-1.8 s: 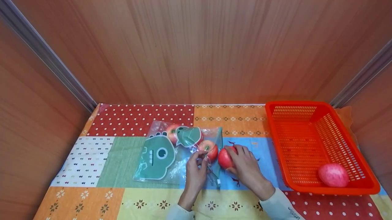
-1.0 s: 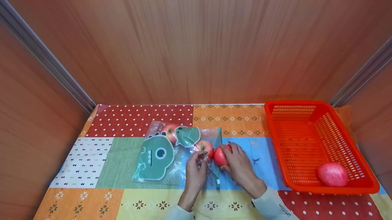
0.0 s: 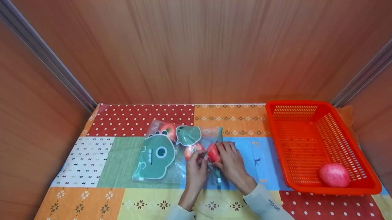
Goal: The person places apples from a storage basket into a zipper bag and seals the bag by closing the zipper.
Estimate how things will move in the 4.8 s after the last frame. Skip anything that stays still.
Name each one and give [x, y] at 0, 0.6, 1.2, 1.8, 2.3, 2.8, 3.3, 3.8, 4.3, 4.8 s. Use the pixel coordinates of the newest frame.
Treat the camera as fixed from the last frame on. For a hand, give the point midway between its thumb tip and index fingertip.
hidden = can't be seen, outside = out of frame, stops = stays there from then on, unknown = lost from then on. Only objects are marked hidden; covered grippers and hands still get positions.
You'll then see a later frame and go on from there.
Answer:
red apple: [215, 153] [212, 151] [210, 150] [208, 146] stops
right hand: [212, 154] [209, 152] [209, 152] [205, 147] [205, 144] [213, 149] [232, 155] [254, 156] [278, 156] [295, 158]

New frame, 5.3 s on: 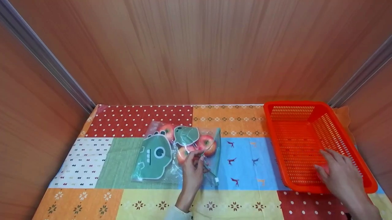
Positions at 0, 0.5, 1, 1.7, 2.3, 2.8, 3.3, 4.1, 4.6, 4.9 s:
pink-red apple: [331, 174] [329, 174] [329, 174] [325, 173] [322, 172] [319, 169] [312, 156] [290, 152] [266, 154] [250, 160]
right hand: [316, 162] [330, 167] [330, 173] [323, 171] [321, 171] [318, 172] [310, 158] [288, 152] [263, 155] [247, 161]

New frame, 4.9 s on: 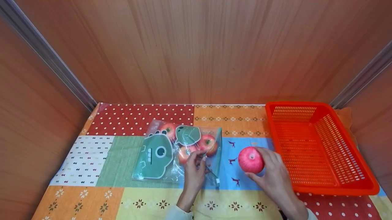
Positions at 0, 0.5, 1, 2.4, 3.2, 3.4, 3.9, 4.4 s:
pink-red apple: [251, 160] [233, 163] [224, 161] [214, 157] [210, 155] [209, 155] stops
right hand: [248, 161] [229, 164] [220, 162] [212, 157] [209, 155] stops

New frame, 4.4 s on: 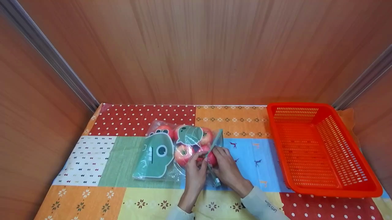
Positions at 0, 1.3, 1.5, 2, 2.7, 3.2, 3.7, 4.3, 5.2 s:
left hand: [206, 155] [206, 156] [205, 156] [206, 157] [207, 156] [207, 156] [210, 161] [214, 186] [212, 185]
right hand: [208, 157] [225, 143] [224, 139] [220, 133] [218, 132] stops

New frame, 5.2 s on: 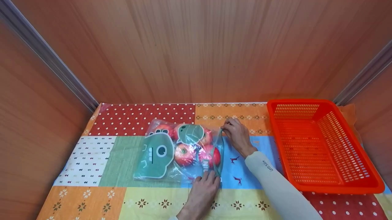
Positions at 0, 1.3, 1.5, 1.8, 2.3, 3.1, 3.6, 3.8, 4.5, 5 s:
clear zipper bag with green dinosaur print: [179, 152] [182, 148] [183, 147] [186, 145] [190, 141] [204, 136] [211, 133] [215, 131] [218, 127] [226, 126]
left hand: [212, 183] [209, 175] [207, 171] [201, 163] [191, 154] [186, 139] [183, 130] [183, 126] [180, 112] [182, 106]
right hand: [218, 129] [222, 130] [224, 129] [227, 128] [233, 126] [246, 121] [255, 117] [259, 115] [272, 105] [280, 101]

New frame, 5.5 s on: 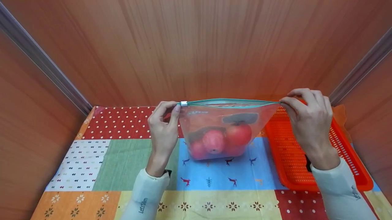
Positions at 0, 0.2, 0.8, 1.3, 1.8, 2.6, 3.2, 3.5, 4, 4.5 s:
clear zipper bag with green dinosaur print: [224, 127] [228, 128] [234, 130] [232, 133] [231, 134] [235, 134] [237, 134] [235, 133] [232, 135] [229, 136]
left hand: [178, 106] [181, 106] [189, 107] [190, 110] [187, 111] [187, 112] [187, 114] [187, 115] [186, 115] [184, 116]
right hand: [278, 101] [283, 100] [290, 101] [287, 104] [274, 108] [193, 115] [187, 111] [195, 111] [214, 110] [237, 109]

